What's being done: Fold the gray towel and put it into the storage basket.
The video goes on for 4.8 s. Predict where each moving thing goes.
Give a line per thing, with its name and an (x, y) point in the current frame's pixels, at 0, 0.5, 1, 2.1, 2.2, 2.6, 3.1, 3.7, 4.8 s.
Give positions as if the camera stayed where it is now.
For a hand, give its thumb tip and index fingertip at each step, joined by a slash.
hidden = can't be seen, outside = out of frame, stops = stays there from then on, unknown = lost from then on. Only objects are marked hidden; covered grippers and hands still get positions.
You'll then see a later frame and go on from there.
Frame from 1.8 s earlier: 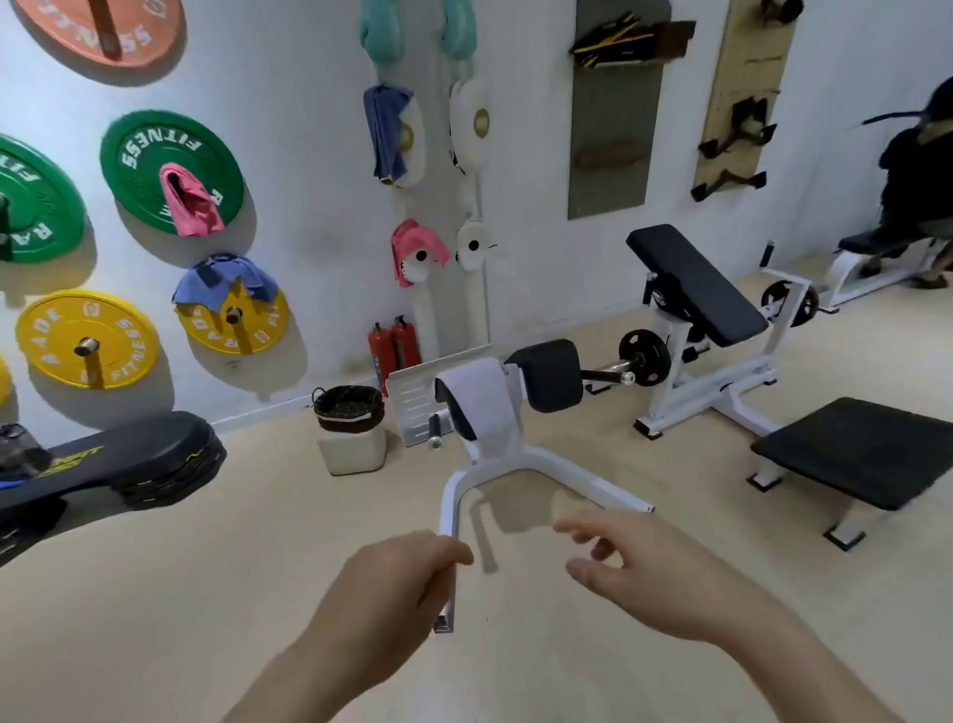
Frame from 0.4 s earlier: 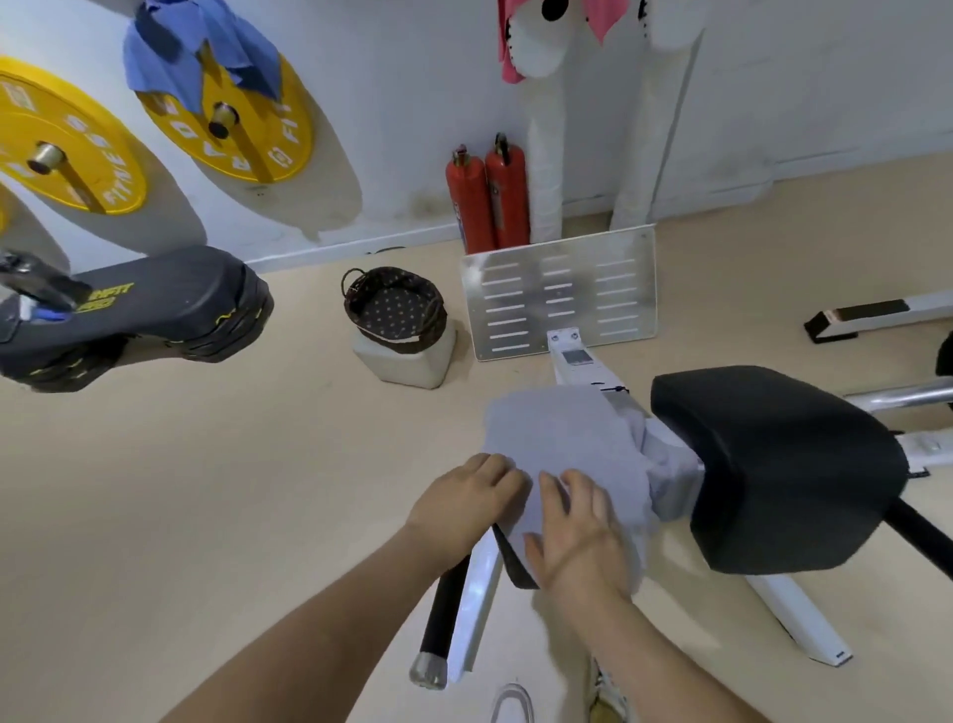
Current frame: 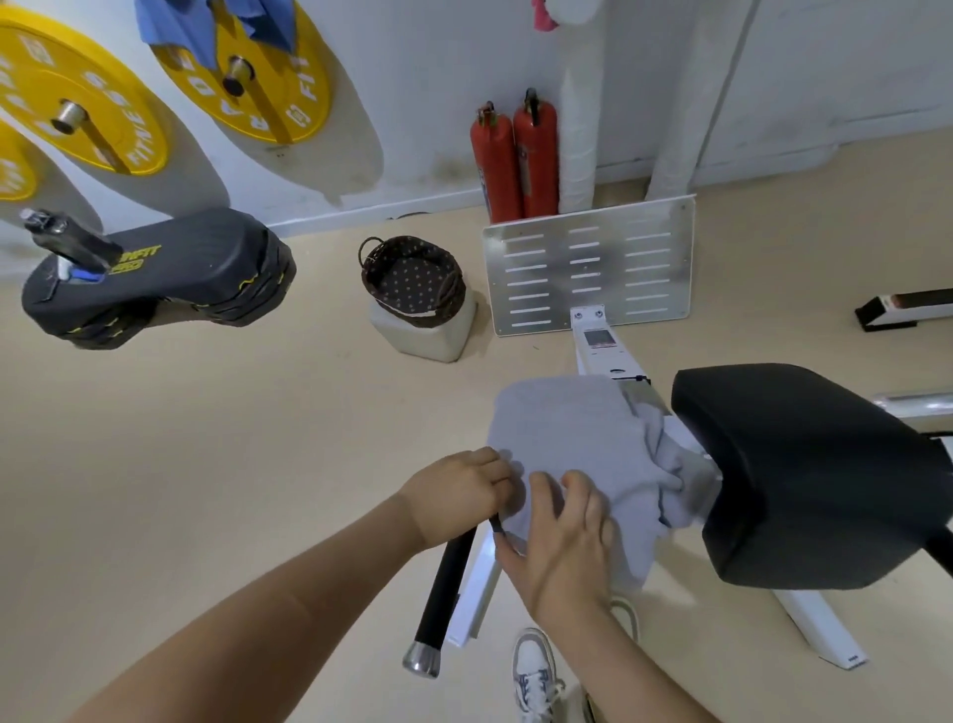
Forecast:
gray towel: (584, 455) (554, 570) outside (794, 458) (809, 451) (843, 465) (851, 468) (769, 458) (645, 442)
left hand: (477, 496)/(491, 497) (551, 505)/(551, 528) (558, 668)/(535, 687) (791, 373)/(779, 381) (789, 371)/(789, 369) (797, 366)/(813, 366) (840, 368)/(853, 372) (529, 551)/(526, 536) (460, 372)/(468, 377)
right hand: (500, 545)/(539, 496) (730, 539)/(715, 520) outside (916, 447)/(917, 446) (927, 443)/(939, 453) outside outside (612, 493)/(585, 453) (550, 368)/(552, 371)

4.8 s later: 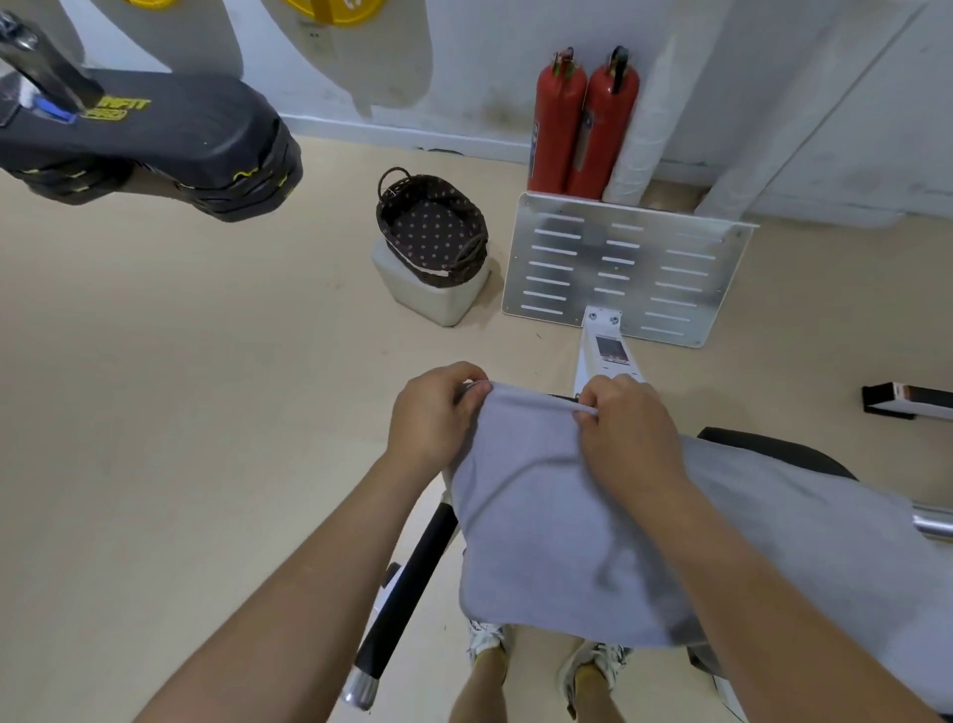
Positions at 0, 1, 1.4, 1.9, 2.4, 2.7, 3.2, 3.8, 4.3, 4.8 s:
gray towel: (692, 544) (714, 552) (723, 569) (701, 564) (771, 577) (743, 561) (734, 562) (751, 587) (554, 562) (554, 533)
left hand: (480, 380)/(488, 387) (505, 532)/(523, 521) (489, 544)/(520, 527) (836, 714)/(912, 686) outside outside outside (772, 656)/(847, 683) (436, 619)/(462, 596) (469, 415)/(478, 412)
right hand: (587, 405)/(588, 409) (557, 459)/(556, 473) (846, 619)/(861, 567) outside outside outside/(946, 569) outside (909, 434)/(872, 389) (536, 421)/(533, 434) (513, 415)/(506, 412)

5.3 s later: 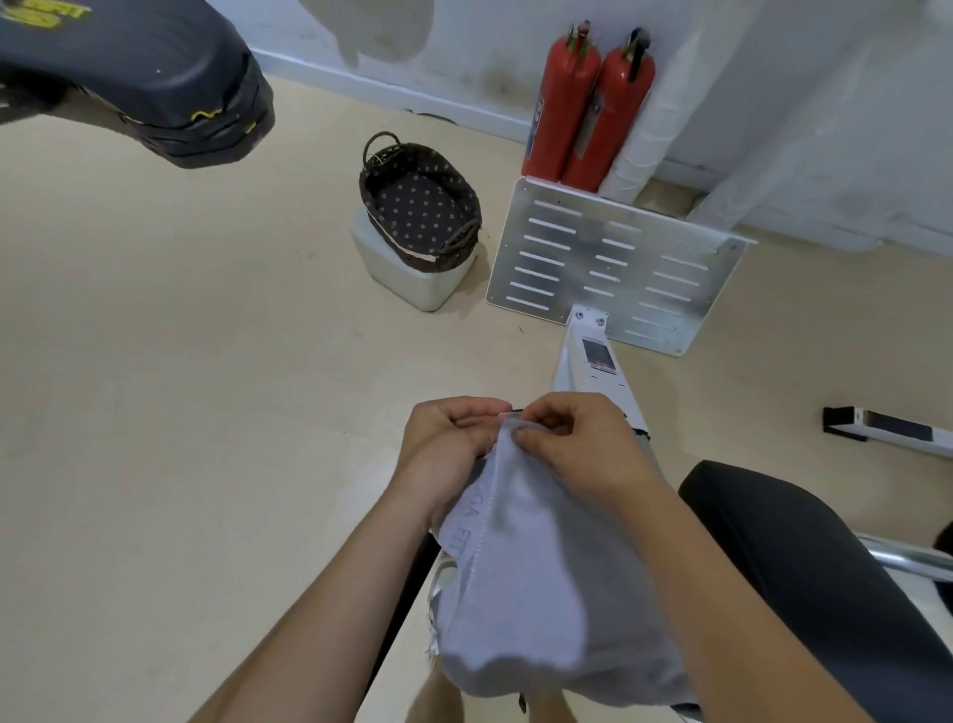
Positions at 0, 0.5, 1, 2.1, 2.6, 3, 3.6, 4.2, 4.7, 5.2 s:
gray towel: (551, 581) (552, 596) (609, 615) outside (864, 447) outside (746, 620) (702, 624) (712, 617) (675, 592)
left hand: (514, 422)/(510, 413) (529, 441)/(530, 427) (507, 495)/(541, 500) (848, 226)/outside (698, 302)/(714, 302) (731, 354)/(784, 357) (568, 664)/(580, 666) outside (602, 489)/(609, 478) (586, 445)/(577, 449)
right hand: (513, 427)/(514, 431) (526, 444)/(535, 442) (756, 543)/(752, 539) outside outside outside outside outside (863, 563)/(854, 588) (780, 498)/(770, 503)

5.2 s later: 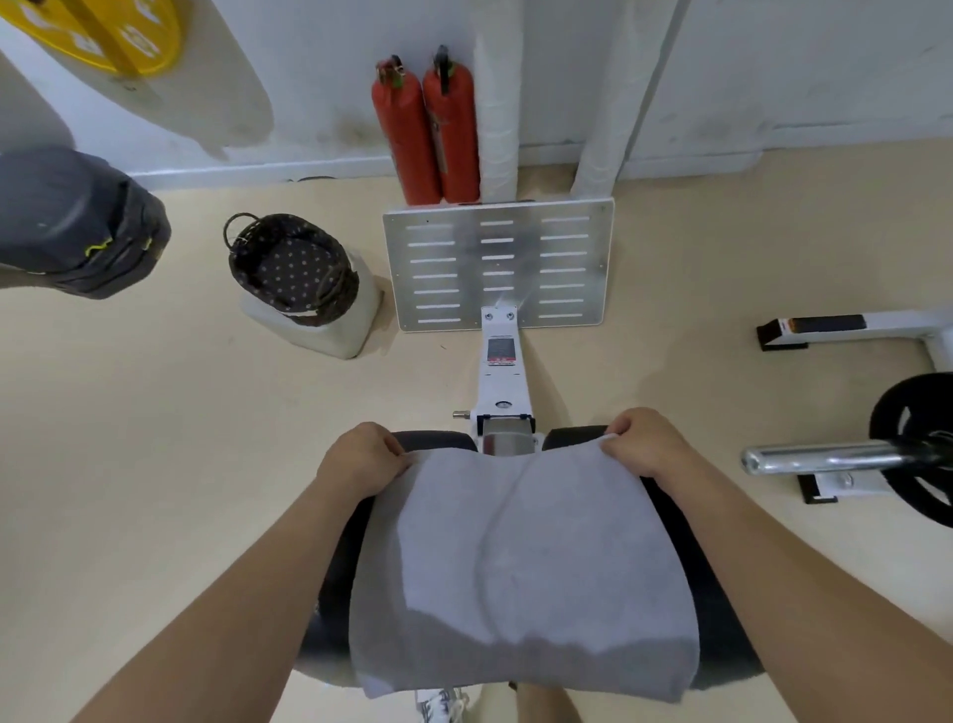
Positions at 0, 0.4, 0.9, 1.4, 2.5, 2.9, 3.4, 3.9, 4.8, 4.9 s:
gray towel: (521, 569) (519, 568) (520, 562) (525, 547) (517, 647) (562, 676) outside hidden (702, 565) (694, 572)
left hand: (410, 453)/(405, 460) (413, 453)/(409, 458) (399, 453)/(402, 448) (417, 432)/(435, 413) (536, 509)/(542, 503) (581, 512)/(556, 493) outside/(528, 600) unknown
right hand: (612, 446)/(608, 454) (603, 444)/(604, 437) (615, 429)/(613, 426) (600, 417)/(604, 415) (547, 518)/(545, 506) (549, 539)/(568, 510) unknown

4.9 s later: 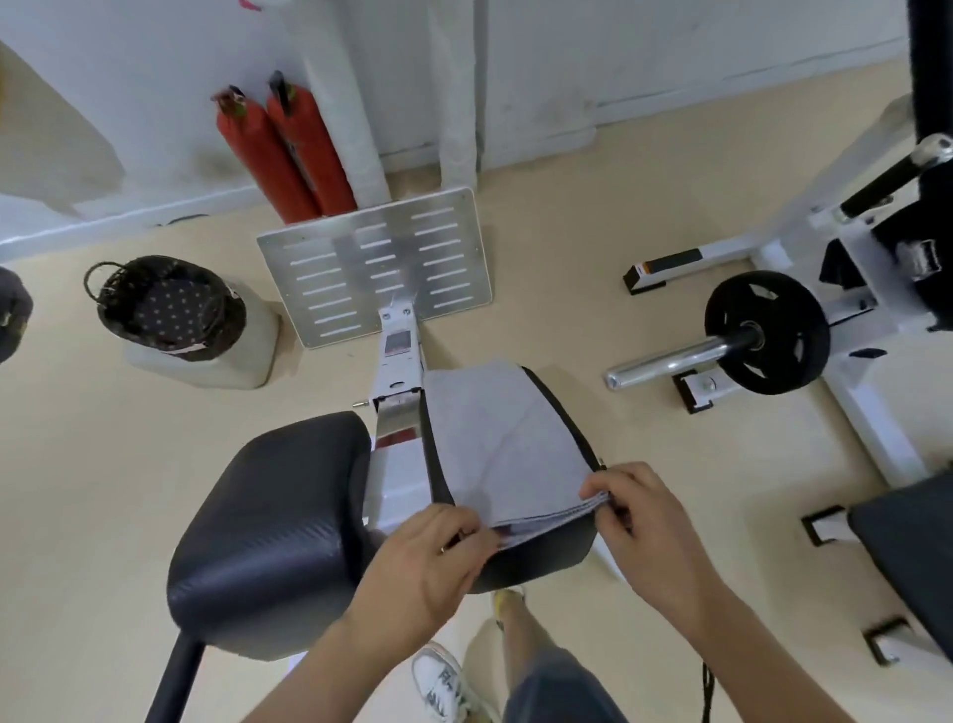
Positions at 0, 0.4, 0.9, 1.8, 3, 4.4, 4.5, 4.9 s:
gray towel: (506, 447) (508, 458) (517, 484) (514, 481) (513, 503) (523, 510) (519, 487) (509, 480)
left hand: (488, 545)/(495, 536) (467, 565)/(504, 558) (512, 621)/(535, 611) (459, 404)/(457, 397) (498, 583)/(471, 573) (494, 484)/(492, 487) (475, 435)/(468, 439) (460, 416)/(446, 429)
right hand: (600, 507)/(578, 501) (578, 509)/(575, 508) (589, 582)/(594, 566) (527, 394)/(535, 391) (507, 648)/(530, 539) (558, 470)/(554, 454) (542, 423)/(539, 413) (523, 406)/(527, 406)

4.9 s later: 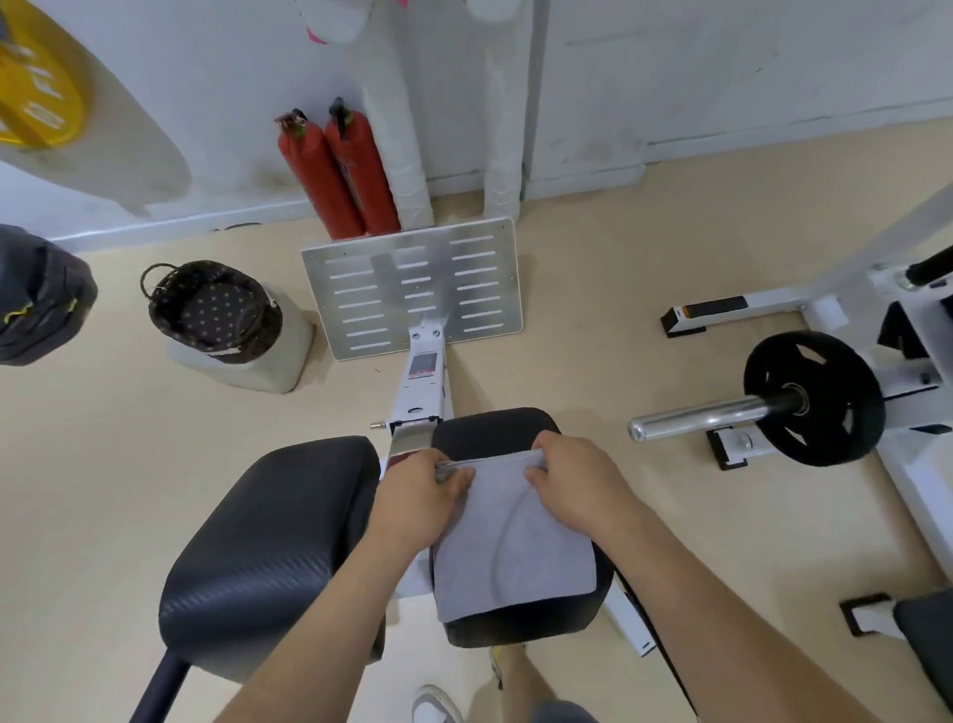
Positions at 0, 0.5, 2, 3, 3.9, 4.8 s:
gray towel: (511, 537) (509, 530) (502, 527) (503, 492) (223, 587) hidden
left hand: (468, 463)/(452, 473) (465, 456)/(465, 465) (461, 562)/(476, 540) (473, 506)/(490, 478) (231, 629)/(245, 571) unknown
right hand: (534, 459)/(538, 459) (529, 451)/(537, 447) (542, 568)/(536, 538) (546, 496)/(533, 478) (212, 581)/(225, 502) unknown

